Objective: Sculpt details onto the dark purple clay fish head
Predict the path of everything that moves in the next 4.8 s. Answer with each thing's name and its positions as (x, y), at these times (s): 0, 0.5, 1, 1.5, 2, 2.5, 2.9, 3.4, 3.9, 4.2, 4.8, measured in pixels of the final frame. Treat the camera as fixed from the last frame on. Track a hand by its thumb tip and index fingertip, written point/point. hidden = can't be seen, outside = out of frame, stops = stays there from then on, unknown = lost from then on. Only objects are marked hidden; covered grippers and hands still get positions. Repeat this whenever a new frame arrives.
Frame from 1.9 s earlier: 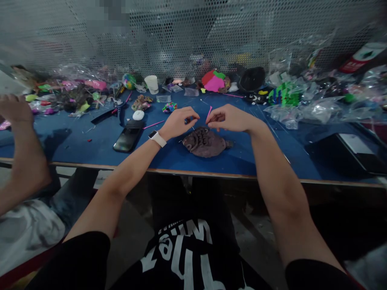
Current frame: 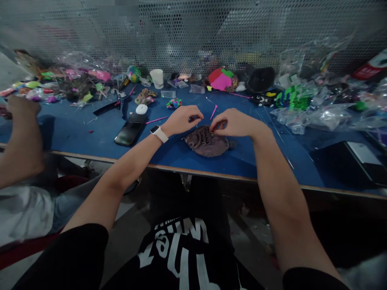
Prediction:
small lump of brown clay: (192, 118) (192, 119) (188, 114) (183, 113) (191, 112) (188, 113) (188, 115) (186, 115) (194, 114) (194, 115) (185, 120)
left hand: (199, 119)/(202, 121) (199, 119)/(201, 121) (190, 117)/(195, 117) (185, 117)/(188, 117) (204, 118)/(204, 114) (197, 115)/(198, 116) (190, 119)/(192, 117) (189, 119)/(191, 117) (203, 113)/(201, 113) (202, 114)/(204, 115) (184, 116)/(186, 119)
right hand: (215, 134)/(211, 135) (214, 134)/(211, 135) (211, 132)/(212, 132) (207, 120)/(208, 121) (202, 118)/(201, 116) (249, 82)/(248, 84) (212, 101)/(214, 99) (211, 104)/(208, 105) (198, 112)/(205, 110) (199, 113)/(206, 108) (230, 84)/(230, 97)

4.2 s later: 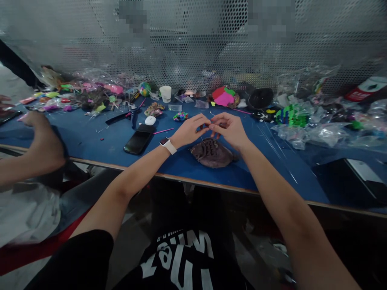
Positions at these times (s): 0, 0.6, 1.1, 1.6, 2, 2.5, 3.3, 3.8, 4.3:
small lump of brown clay: (200, 128) (190, 131) (194, 131) hidden hidden hidden (203, 130) (201, 129) (201, 126)
left hand: (208, 127)/(209, 128) (190, 128)/(191, 131) (193, 133)/(192, 134) (196, 132)/(193, 133) (200, 127)/(204, 126) (209, 130)/(213, 128) (208, 129)/(211, 129) (208, 129)/(211, 127) (207, 126)/(209, 123)
right hand: (206, 127)/(211, 122) (234, 103)/(233, 113) (221, 113)/(223, 114) (216, 119)/(218, 121) (216, 117)/(213, 113) (204, 130)/(204, 122) (206, 130)/(209, 122) (207, 129)/(209, 121) (206, 127)/(208, 118)

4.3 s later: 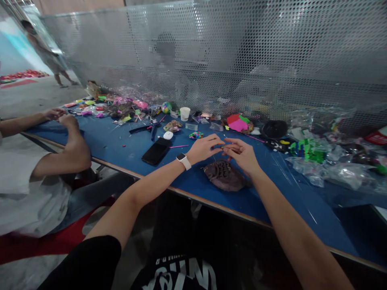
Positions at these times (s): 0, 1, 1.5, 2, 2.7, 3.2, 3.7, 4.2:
right hand: (221, 149)/(223, 142) (220, 150)/(223, 144) (221, 150)/(223, 144) (221, 151)/(223, 144) (222, 151)/(222, 146) stops

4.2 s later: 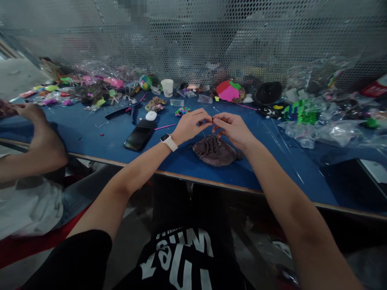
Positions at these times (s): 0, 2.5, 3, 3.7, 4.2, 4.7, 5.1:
small lump of brown clay: (201, 123) (192, 130) (192, 130) (193, 124) (199, 117) (193, 121) (196, 125)
right hand: (211, 120)/(212, 121) (222, 147)/(219, 148) (222, 147)/(219, 148) (208, 128)/(206, 126) (209, 121)/(206, 121) (243, 96)/(244, 96) (218, 111)/(222, 112)

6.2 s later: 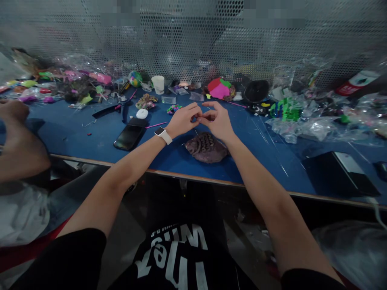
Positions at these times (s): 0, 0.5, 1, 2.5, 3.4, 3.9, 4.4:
left hand: (196, 119)/(200, 119) (200, 116)/(199, 117) (201, 118)/(205, 114) (199, 110)/(204, 110) (199, 118)/(203, 117) (201, 121)/(199, 121) (203, 124)/(201, 124)
right hand: (193, 118)/(201, 106) (197, 114)/(203, 106) (199, 115)/(203, 107) (198, 116)/(202, 114) (220, 96)/(218, 101) (208, 103)/(208, 107) (219, 136)/(220, 142)

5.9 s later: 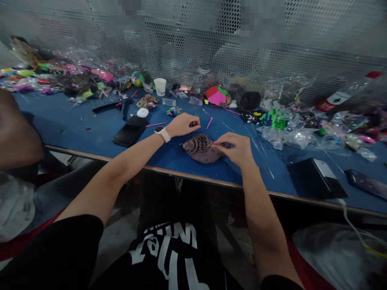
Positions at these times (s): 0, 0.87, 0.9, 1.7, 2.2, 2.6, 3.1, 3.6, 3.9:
right hand: (210, 145)/(213, 146) (212, 143)/(211, 144) (212, 144)/(210, 145) (220, 137)/(213, 136) (219, 138)/(213, 139) (212, 143)/(209, 143) (209, 147)/(209, 145) (208, 148)/(207, 149) (209, 151)/(206, 149)

